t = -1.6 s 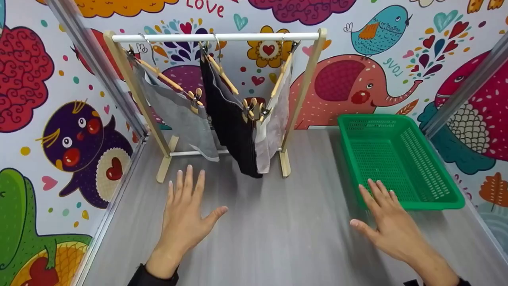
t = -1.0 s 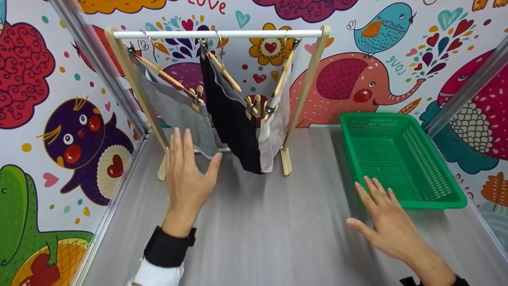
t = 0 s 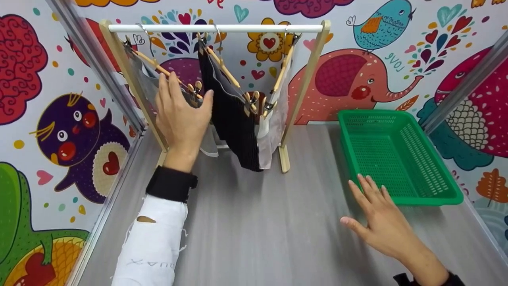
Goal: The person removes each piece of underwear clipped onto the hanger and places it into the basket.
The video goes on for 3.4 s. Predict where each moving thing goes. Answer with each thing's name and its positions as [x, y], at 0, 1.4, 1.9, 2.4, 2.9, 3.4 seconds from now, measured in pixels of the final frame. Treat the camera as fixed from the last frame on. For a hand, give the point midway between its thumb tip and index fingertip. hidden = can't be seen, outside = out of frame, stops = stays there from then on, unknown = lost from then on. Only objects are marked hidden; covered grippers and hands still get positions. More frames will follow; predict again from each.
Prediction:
gray underwear: [149, 89] [163, 98] [167, 119] [173, 146] [169, 167] [185, 190]
wooden clip hanger: [161, 70] [138, 73] [142, 93] [151, 122] [157, 141] [180, 167]
left hand: [191, 85] [139, 100] [135, 130] [133, 164] [126, 184] [137, 200]

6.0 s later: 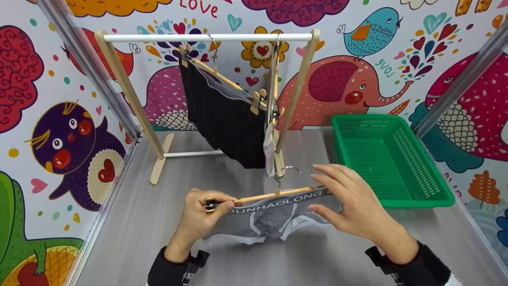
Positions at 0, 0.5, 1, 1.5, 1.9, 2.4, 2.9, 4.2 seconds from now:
gray underwear: hidden [277, 221] [283, 217] [288, 213] [287, 213] [288, 207] [288, 207] [308, 224]
wooden clip hanger: hidden [280, 199] [287, 195] [293, 189] [293, 190] [294, 185] [292, 185] [289, 187]
right hand: [310, 197] [311, 200] [321, 199] [326, 196] [326, 195] [326, 193] [325, 192] [321, 193]

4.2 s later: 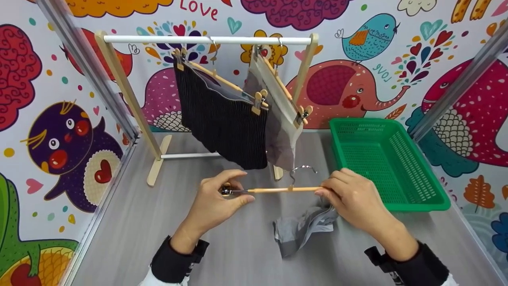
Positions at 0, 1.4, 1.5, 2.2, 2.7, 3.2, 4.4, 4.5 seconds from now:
wooden clip hanger: [287, 189] [284, 193] [283, 193] [281, 193] [280, 192] [280, 191] [257, 179] [257, 179]
left hand: [250, 192] [248, 206] [246, 206] [244, 206] [244, 206] [243, 205] [221, 201] [220, 201]
right hand: [318, 195] [330, 186] [332, 187] [334, 187] [333, 187] [333, 183] [319, 206] [315, 210]

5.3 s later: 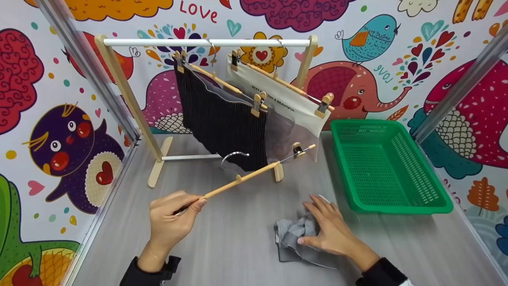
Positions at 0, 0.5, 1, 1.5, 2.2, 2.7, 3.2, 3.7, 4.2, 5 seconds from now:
gray underwear: [298, 236] [299, 236] [299, 237] [299, 235] [301, 220] [307, 210] [317, 200] [338, 178] [368, 161] [386, 154]
wooden clip hanger: [240, 180] [228, 177] [214, 177] [193, 172] [166, 155] [157, 148] [148, 132] [145, 120] [141, 109] [139, 98]
left hand: [205, 204] [195, 203] [180, 205] [162, 205] [145, 198] [139, 189] [136, 172] [135, 156] [131, 147] [131, 131]
right hand: [301, 225] [298, 232] [303, 239] [306, 238] [310, 226] [315, 217] [325, 205] [350, 184] [379, 164] [394, 152]

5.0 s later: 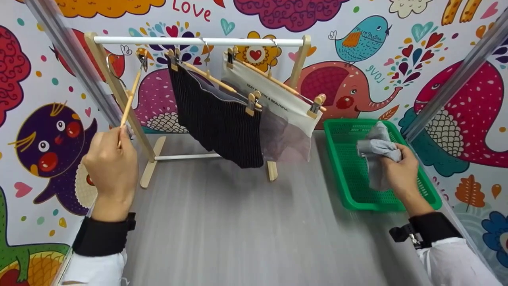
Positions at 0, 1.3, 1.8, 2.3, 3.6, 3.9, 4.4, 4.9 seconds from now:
gray underwear: [378, 153] [364, 173] stops
wooden clip hanger: [131, 97] [132, 76] [133, 77] [140, 80] stops
left hand: [123, 131] [125, 103] [126, 105] [124, 103] [165, 144] [194, 142] [224, 132] [245, 115]
right hand: [386, 151] [393, 155] [386, 159] [383, 162] [378, 165] [372, 168] [366, 169] [361, 172]

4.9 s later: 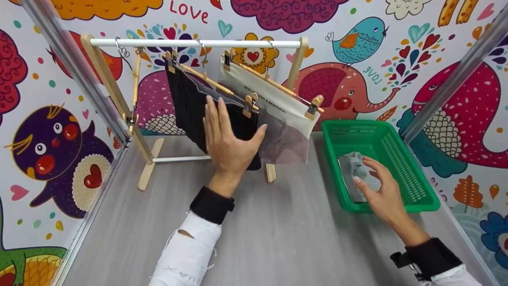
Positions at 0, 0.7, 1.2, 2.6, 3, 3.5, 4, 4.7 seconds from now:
black striped underwear: [197, 111] [195, 108] [204, 86] [202, 127] [196, 135] [195, 154] [205, 166] [218, 185]
wooden clip hanger: [207, 80] [204, 79] [202, 76] [188, 89] [181, 103] [182, 119] [198, 133] [219, 152]
left hand: [243, 117] [243, 105] [214, 103] [184, 123] [175, 138] [170, 156] unknown
right hand: [359, 173] [356, 177] [358, 178] [360, 185] [359, 186] [358, 186] [356, 185] [347, 181]

